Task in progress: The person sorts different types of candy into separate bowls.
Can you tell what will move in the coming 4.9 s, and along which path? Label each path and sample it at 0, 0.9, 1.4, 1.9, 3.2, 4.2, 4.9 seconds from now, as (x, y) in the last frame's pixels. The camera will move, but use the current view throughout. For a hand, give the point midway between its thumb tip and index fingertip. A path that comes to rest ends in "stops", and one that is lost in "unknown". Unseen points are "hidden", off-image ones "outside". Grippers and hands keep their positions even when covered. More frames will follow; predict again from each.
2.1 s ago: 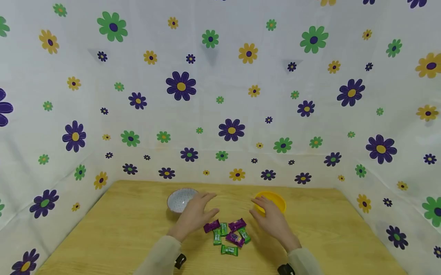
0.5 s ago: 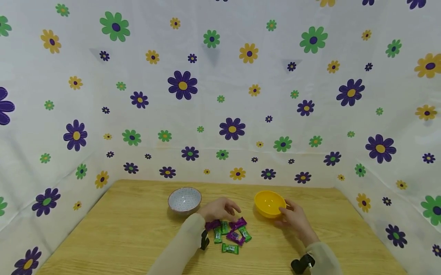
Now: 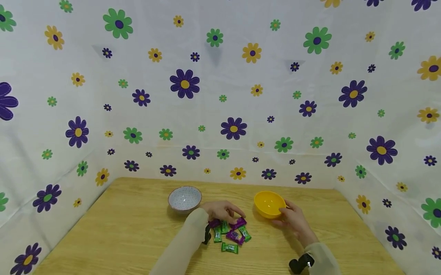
purple wrapped candy: (238, 224) (236, 220) (236, 218) (238, 216) (258, 203) (268, 209) (268, 209)
left hand: (233, 215) (230, 214) (226, 215) (225, 214) (247, 202) (242, 198) (231, 215)

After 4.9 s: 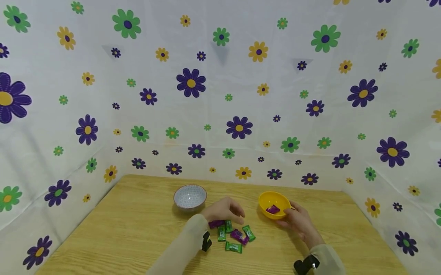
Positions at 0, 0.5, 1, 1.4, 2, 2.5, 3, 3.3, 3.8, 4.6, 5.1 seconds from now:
purple wrapped candy: (239, 237) (239, 237) (241, 237) (243, 235) (244, 234) (244, 226) (247, 221) (250, 216) (260, 207) (268, 210) (269, 210)
left hand: (236, 214) (234, 224) (233, 227) (233, 227) (232, 226) (233, 223) (236, 217) (239, 213) (249, 204) (256, 200) (249, 198)

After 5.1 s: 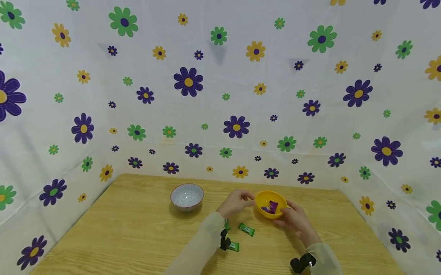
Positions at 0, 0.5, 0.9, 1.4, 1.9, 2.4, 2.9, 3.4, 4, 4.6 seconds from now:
purple wrapped candy: (213, 223) (213, 223) (213, 223) (215, 222) (213, 221) (212, 221) (212, 222) (213, 221) (215, 220) (227, 206)
left hand: (246, 197) (232, 200) (221, 205) (214, 213) (210, 213) (208, 214) (208, 214) (209, 214) (210, 211) (222, 199)

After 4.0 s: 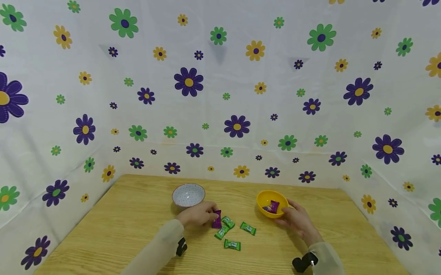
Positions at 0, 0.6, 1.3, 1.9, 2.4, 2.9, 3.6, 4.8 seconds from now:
purple wrapped candy: (216, 219) (229, 205) (246, 202) (265, 198) (267, 205) (270, 203) stops
left hand: (212, 211) (223, 199) (238, 195) (255, 192) (256, 197) (250, 196) (239, 194) (206, 193)

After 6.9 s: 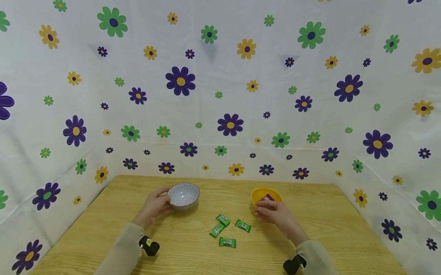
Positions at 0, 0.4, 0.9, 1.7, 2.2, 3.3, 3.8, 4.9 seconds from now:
green wrapped candy: (243, 225) (243, 225) (241, 227) (242, 228) (242, 228) (222, 209) (202, 197) (184, 201)
right hand: (247, 202) (236, 215) (231, 218) (232, 221) (232, 221) (215, 201) (197, 190) (192, 197)

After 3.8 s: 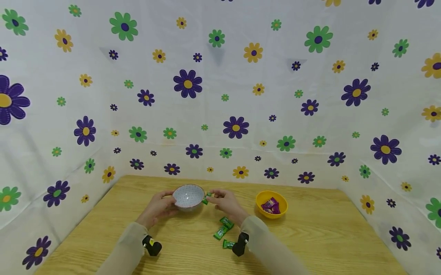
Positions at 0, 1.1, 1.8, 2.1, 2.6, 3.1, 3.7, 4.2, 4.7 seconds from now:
green wrapped candy: (207, 199) (188, 202) stops
green wrapped candy: (227, 222) (227, 222) (227, 222) (227, 222) (227, 223) (227, 223) (224, 218) (218, 206) (211, 202)
right hand: (202, 192) (197, 198) (214, 205) (217, 210) (218, 214) (219, 215) (218, 210) (212, 201) (207, 197)

